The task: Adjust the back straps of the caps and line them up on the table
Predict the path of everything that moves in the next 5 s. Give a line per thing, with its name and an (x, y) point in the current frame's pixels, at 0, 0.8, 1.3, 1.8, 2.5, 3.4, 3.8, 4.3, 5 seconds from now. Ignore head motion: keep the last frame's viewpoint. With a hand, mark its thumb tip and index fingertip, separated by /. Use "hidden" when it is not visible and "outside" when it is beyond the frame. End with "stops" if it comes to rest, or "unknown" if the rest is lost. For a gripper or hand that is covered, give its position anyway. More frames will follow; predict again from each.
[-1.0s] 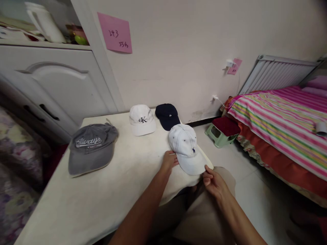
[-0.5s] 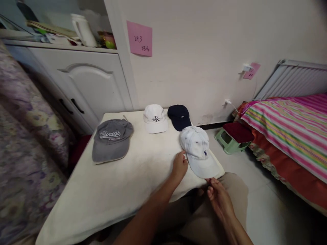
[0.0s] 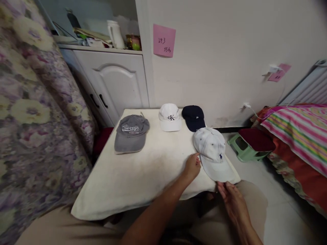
gray "Always" baseball cap: (131, 133) (131, 133) (131, 133) (131, 134) (131, 131) (131, 121) (152, 131) (175, 162) (173, 176)
left hand: (199, 165)/(200, 156) (123, 163)/(119, 159) (118, 159)/(116, 155) (114, 157)/(114, 153) (123, 142)/(121, 141) (128, 134)/(124, 127) (146, 148)/(142, 137) (167, 183)/(164, 168) (152, 168)/(154, 163)
right hand: (225, 184)/(226, 184) (169, 174)/(170, 176) (170, 174)/(171, 176) (170, 174)/(171, 176) (171, 173)/(171, 175) (171, 172)/(172, 174) (173, 170)/(172, 171) (195, 157)/(189, 156) (192, 169)/(189, 161)

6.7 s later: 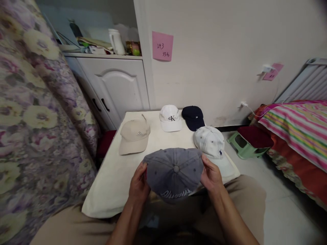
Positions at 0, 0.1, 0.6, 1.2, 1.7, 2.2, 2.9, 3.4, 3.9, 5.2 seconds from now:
gray "Always" baseball cap: (174, 174) (175, 171) (176, 174) (179, 203) (179, 204) (181, 203) (179, 208) stops
left hand: (149, 165)/(150, 162) (147, 163)/(150, 157) (148, 171)/(149, 171) (158, 196)/(162, 193) (163, 199)/(165, 195) (168, 189)/(173, 188) (174, 190)/(177, 192) (174, 189)/(176, 194) (173, 188)/(175, 191) (172, 190)/(173, 182)
right hand: (201, 157)/(200, 154) (203, 155)/(203, 151) (205, 161)/(202, 155) (199, 192)/(195, 191) (200, 196)/(194, 191) (196, 186)/(195, 185) (178, 189)/(175, 184) (175, 188)/(177, 186) (177, 184)/(179, 186) (184, 172)/(179, 180)

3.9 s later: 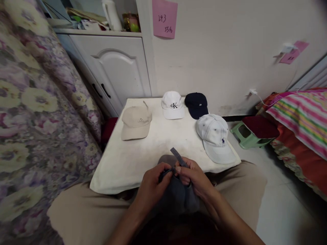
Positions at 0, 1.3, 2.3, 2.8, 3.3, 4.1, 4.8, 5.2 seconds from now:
left hand: (172, 172)/(174, 175) (171, 173)/(172, 166) (170, 174)/(172, 166) (169, 173)/(171, 166) (170, 174)/(173, 167) (175, 177)/(176, 168) (160, 167)/(166, 170) (168, 171)/(169, 172)
right hand: (175, 168)/(178, 170) (184, 157)/(178, 165) (181, 160)/(183, 169) (177, 164)/(177, 172) (176, 168)/(176, 175) (176, 168)/(178, 169) (179, 166)/(182, 164) (174, 168)/(177, 167)

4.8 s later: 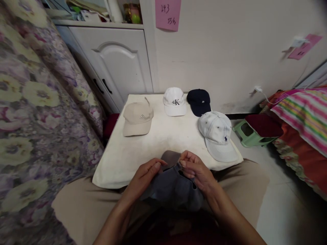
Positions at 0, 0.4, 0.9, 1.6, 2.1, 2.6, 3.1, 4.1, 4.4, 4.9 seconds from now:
gray "Always" baseball cap: (174, 184) (177, 185) (177, 187) (174, 186) (174, 187) (174, 186) (175, 187) (180, 187) (181, 189) (180, 190)
left hand: (161, 164)/(168, 167) (170, 167)/(170, 169) (173, 167)/(170, 176) (167, 171)/(163, 177) (171, 170)/(170, 175) (170, 172)/(164, 179) (172, 172)/(166, 180) (175, 178)/(177, 181) (180, 179)/(181, 180) (180, 178)/(179, 179)
right hand: (181, 163)/(183, 161) (176, 165)/(179, 164) (174, 173)/(171, 165) (176, 172)/(173, 167) (175, 174)/(172, 169) (176, 174)/(173, 169) (174, 178)/(169, 168) (184, 160)/(182, 168) (184, 162)/(185, 169) (181, 163)/(181, 167)

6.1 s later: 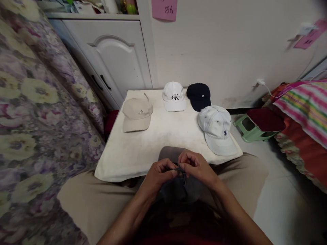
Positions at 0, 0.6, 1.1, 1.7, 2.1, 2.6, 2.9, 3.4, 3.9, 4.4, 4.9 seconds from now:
left hand: (179, 172)/(175, 173) (179, 172)/(177, 172) (180, 173)/(178, 173) (179, 172)/(177, 171) (179, 172)/(177, 172) (177, 171)/(173, 171) (178, 171)/(174, 170) (173, 172)/(169, 170) (173, 170)/(169, 176) (169, 171)/(164, 177) (173, 172)/(168, 176)
right hand: (180, 166)/(183, 167) (181, 170)/(183, 170) (183, 169)/(185, 171) (182, 172)/(182, 167) (181, 172)/(178, 167) (177, 176)/(174, 166) (176, 175)/(174, 167) (177, 176)/(174, 170) (176, 177)/(172, 170) (176, 178)/(173, 172) (174, 178)/(171, 170)

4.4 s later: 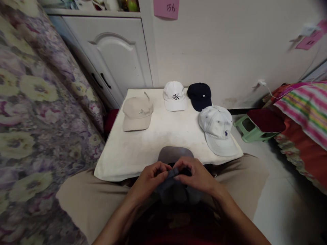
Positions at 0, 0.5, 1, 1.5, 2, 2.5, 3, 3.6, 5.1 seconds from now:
left hand: (170, 172)/(164, 177) (174, 172)/(169, 177) (174, 175)/(166, 177) (172, 175)/(165, 178) (174, 173)/(166, 174) (175, 174)/(173, 178) (173, 172)/(172, 173) (173, 174)/(172, 173) (174, 179)/(172, 181)
right hand: (177, 178)/(174, 172) (174, 178)/(172, 171) (178, 177)/(174, 171) (177, 178)/(174, 172) (176, 179)/(172, 174) (180, 176)/(176, 171) (179, 175)/(177, 170) (180, 171)/(178, 168) (177, 176)/(175, 172)

